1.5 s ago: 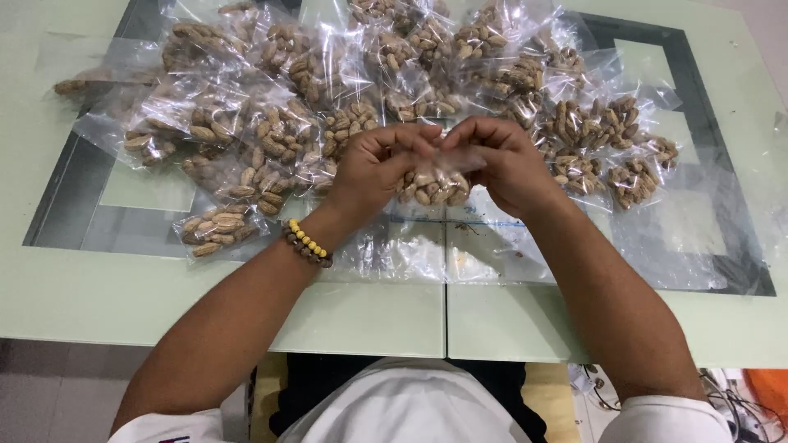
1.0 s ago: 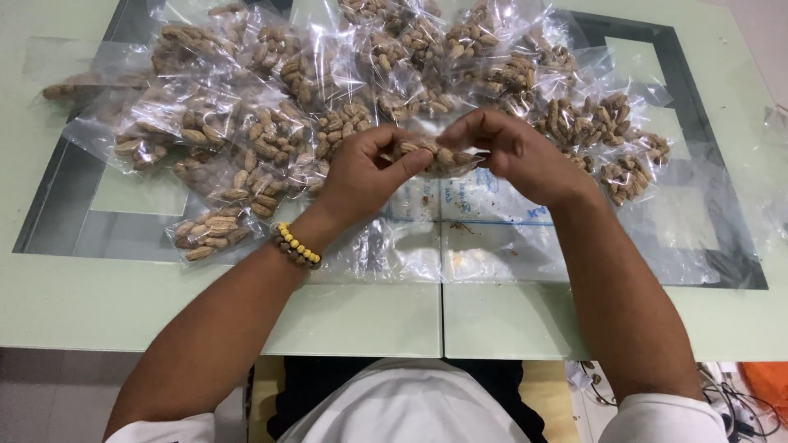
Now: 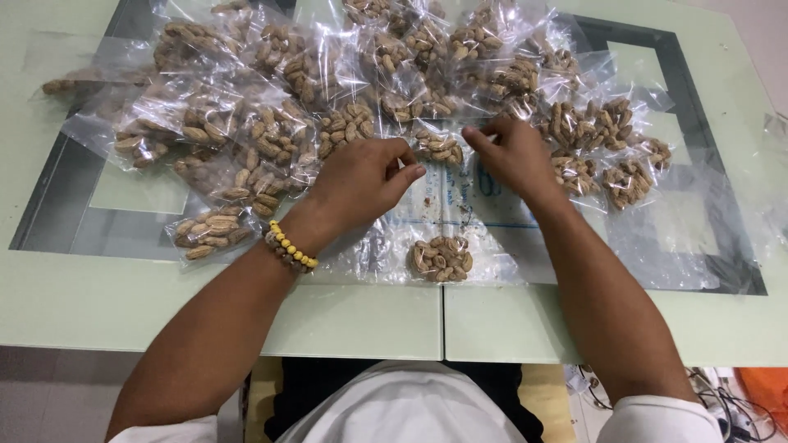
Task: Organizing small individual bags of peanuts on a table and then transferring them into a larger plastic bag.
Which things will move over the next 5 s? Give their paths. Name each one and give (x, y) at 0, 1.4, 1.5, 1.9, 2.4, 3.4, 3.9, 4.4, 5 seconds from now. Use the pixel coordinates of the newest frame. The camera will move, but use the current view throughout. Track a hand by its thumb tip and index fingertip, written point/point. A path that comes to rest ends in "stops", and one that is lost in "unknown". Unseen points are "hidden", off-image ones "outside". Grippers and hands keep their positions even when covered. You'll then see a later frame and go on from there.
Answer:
small clear bag of peanuts: (438, 148) (462, 198) (464, 219) (472, 204) stops
small clear bag of peanuts: (570, 126) (570, 126) (570, 126) (574, 121) (581, 98) (391, 242) (411, 240) (406, 234) (406, 234)
small clear bag of peanuts: hidden hidden hidden hidden hidden hidden (542, 130) (548, 130) (444, 167)
left hand: (415, 171)/(411, 172) (443, 192)/(436, 185) (438, 206)/(422, 215) (439, 182)/(422, 194) (455, 190)/(452, 175) (391, 238)/(401, 239) (421, 212)/(425, 208) (428, 204)/(429, 199) (459, 183)/(461, 149)
right hand: (462, 130)/(476, 139) (477, 190)/(480, 191) (476, 203)/(479, 207) (571, 114)/(584, 86) (564, 108)/(583, 93) (562, 134)/(559, 116) (515, 154)/(538, 161) (537, 153)/(548, 136) (452, 207)/(438, 174)

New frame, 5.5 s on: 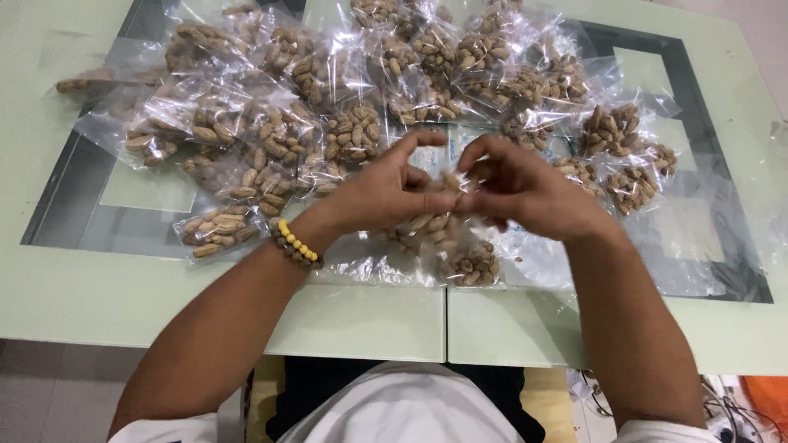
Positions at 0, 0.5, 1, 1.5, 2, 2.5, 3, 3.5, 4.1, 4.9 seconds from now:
small clear bag of peanuts: (441, 215) (545, 231) (556, 231) stops
small clear bag of peanuts: (576, 176) (576, 176) (570, 175) (496, 203) (485, 227) (479, 223) (462, 232) stops
small clear bag of peanuts: (526, 130) (526, 130) (526, 130) (526, 130) (526, 130) (526, 130) (517, 136) (482, 158) (465, 203) (450, 228)
left hand: (455, 212)/(450, 147) (473, 249)/(476, 200) (476, 245)/(482, 202) (476, 188)/(469, 163) (477, 214)/(465, 167) (483, 255)/(482, 231) (459, 227)/(450, 223) (441, 154)/(456, 131) (433, 212)/(456, 159) (432, 213)/(432, 210)
right hand: (465, 208)/(458, 172) (575, 232)/(577, 218) (571, 213)/(567, 169) (525, 227)/(505, 204) (513, 213)/(516, 180) (536, 184)/(534, 168) (557, 144)/(565, 141) (509, 186)/(528, 190) (482, 198)/(480, 172) (451, 255)/(459, 233)

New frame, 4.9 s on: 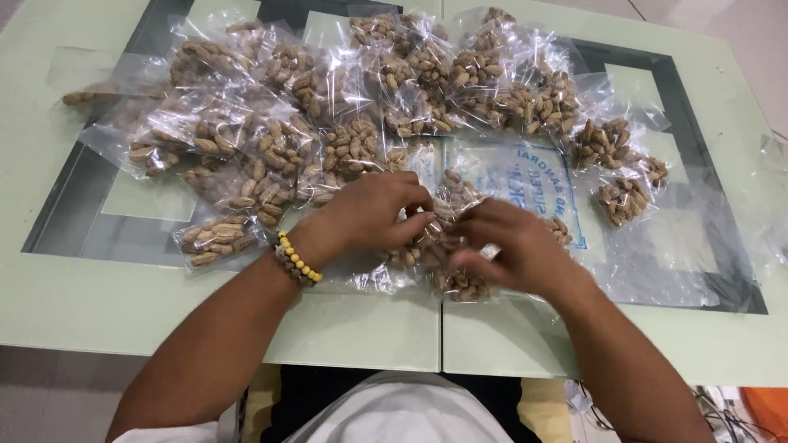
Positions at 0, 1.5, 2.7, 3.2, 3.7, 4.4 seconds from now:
small clear bag of peanuts: (441, 236) (467, 230) (526, 190) stops
small clear bag of peanuts: (601, 143) (601, 143) (600, 141) (608, 116) (597, 128) (586, 141)
left hand: (427, 223)/(427, 220) (461, 213)/(474, 182) (475, 229)/(465, 215) (461, 205)/(464, 187) (456, 213)/(456, 196) (448, 217)/(450, 196)
right hand: (444, 263)/(453, 242) (549, 205)/(504, 154) (597, 144)/(627, 144) (610, 131)/(654, 127) (572, 149)/(576, 136) (556, 143)/(584, 135)

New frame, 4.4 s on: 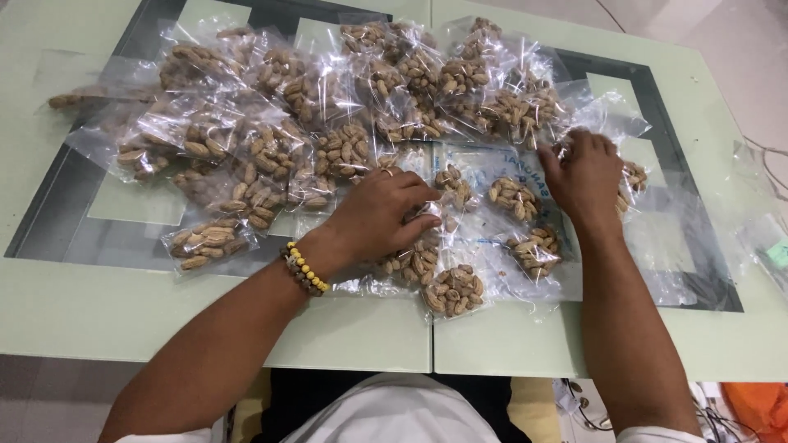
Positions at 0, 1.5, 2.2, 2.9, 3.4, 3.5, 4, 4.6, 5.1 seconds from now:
small clear bag of peanuts: (569, 148) (461, 232) (486, 250) (524, 209) (471, 257) stops
small clear bag of peanuts: (605, 199) (605, 199) (605, 199) (605, 199) (605, 199) (605, 199) (595, 217) (579, 183) (482, 220)
left hand: (438, 221)/(439, 201) (478, 257)/(472, 232) (457, 227)/(479, 206) (445, 198)/(446, 173) (450, 221)/(438, 223) (450, 215)/(439, 218) (433, 194)/(419, 199) (425, 183)/(411, 191) (426, 183)/(410, 192)
right hand: (540, 150)/(567, 142) (502, 223)/(493, 221) (534, 229)/(535, 216) (561, 208)/(559, 178) (640, 160)/(657, 153) (652, 171)/(670, 183) (587, 213)/(622, 234) (593, 178)/(602, 147) (599, 145)/(608, 184)

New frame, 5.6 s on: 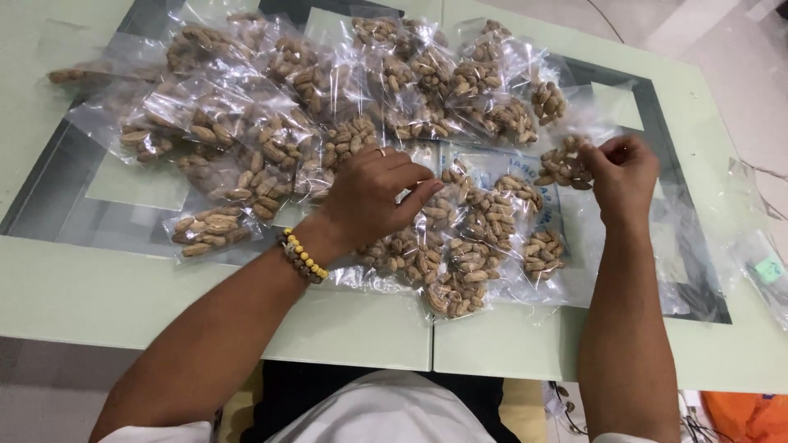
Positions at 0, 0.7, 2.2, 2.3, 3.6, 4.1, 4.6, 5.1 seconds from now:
small clear bag of peanuts: (566, 164) (463, 219) (561, 203) (564, 205) (546, 215) stops
small clear bag of peanuts: (625, 180) (625, 180) (625, 180) (625, 180) (574, 204) stops
small clear bag of peanuts: (548, 102) (548, 102) (548, 102) (548, 102) (548, 102) (548, 102) (498, 232) (466, 210)
left hand: (438, 183)/(430, 183) (454, 186)/(475, 180) (440, 174)/(439, 190) (441, 177)/(439, 190) (444, 187)/(439, 200) (445, 191)/(440, 203) (465, 227)/(471, 168) (450, 184)/(457, 167)
right hand: (583, 144)/(600, 156) (505, 179)/(513, 179) (580, 186)/(583, 202) (573, 192)/(594, 206) (563, 189)/(563, 178) (614, 106)/(618, 109) (557, 164)/(568, 153) (477, 208)/(479, 187)

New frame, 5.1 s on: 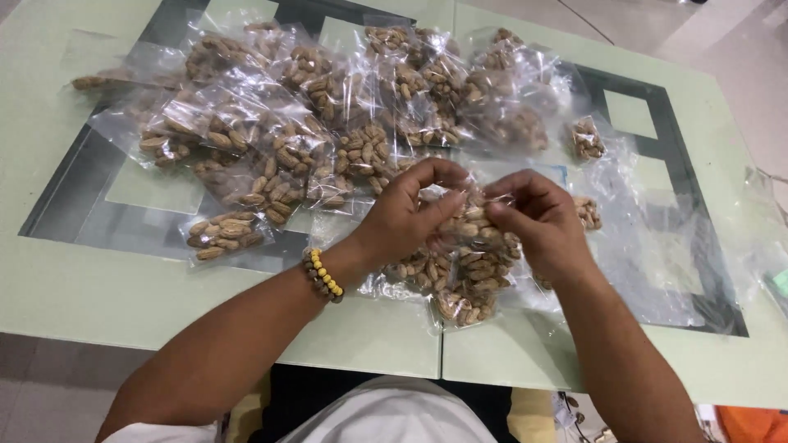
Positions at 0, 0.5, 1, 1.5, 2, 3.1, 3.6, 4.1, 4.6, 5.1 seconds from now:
small clear bag of peanuts: (478, 219) (493, 208) (477, 233) (497, 238) stops
small clear bag of peanuts: (586, 139) (586, 139) (586, 139) (586, 139) (581, 139) (446, 223) stops
small clear bag of peanuts: hidden hidden hidden hidden hidden hidden (483, 96) (624, 113) (533, 210) (533, 210)
small clear bag of peanuts: (523, 129) (523, 129) (523, 129) (523, 129) (523, 129) (523, 129) (523, 129) (523, 129) (523, 129) (535, 115)
left hand: (462, 193)/(469, 176) (470, 202)/(475, 185) (457, 219)/(464, 224) (474, 235)/(487, 196) (479, 257)/(481, 229) (437, 174)/(439, 145) (430, 173)/(429, 149) (439, 180)/(436, 161) (443, 182)/(439, 167) (442, 188)/(440, 169)
right hand: (488, 216)/(490, 195) (491, 217)/(494, 207) (487, 229)/(474, 208) (501, 213)/(512, 189) (584, 129)/(618, 144) (477, 181)/(477, 158) (469, 118)/(470, 84) (648, 134)/(644, 84) (584, 141)/(577, 134) (551, 96)/(558, 104)

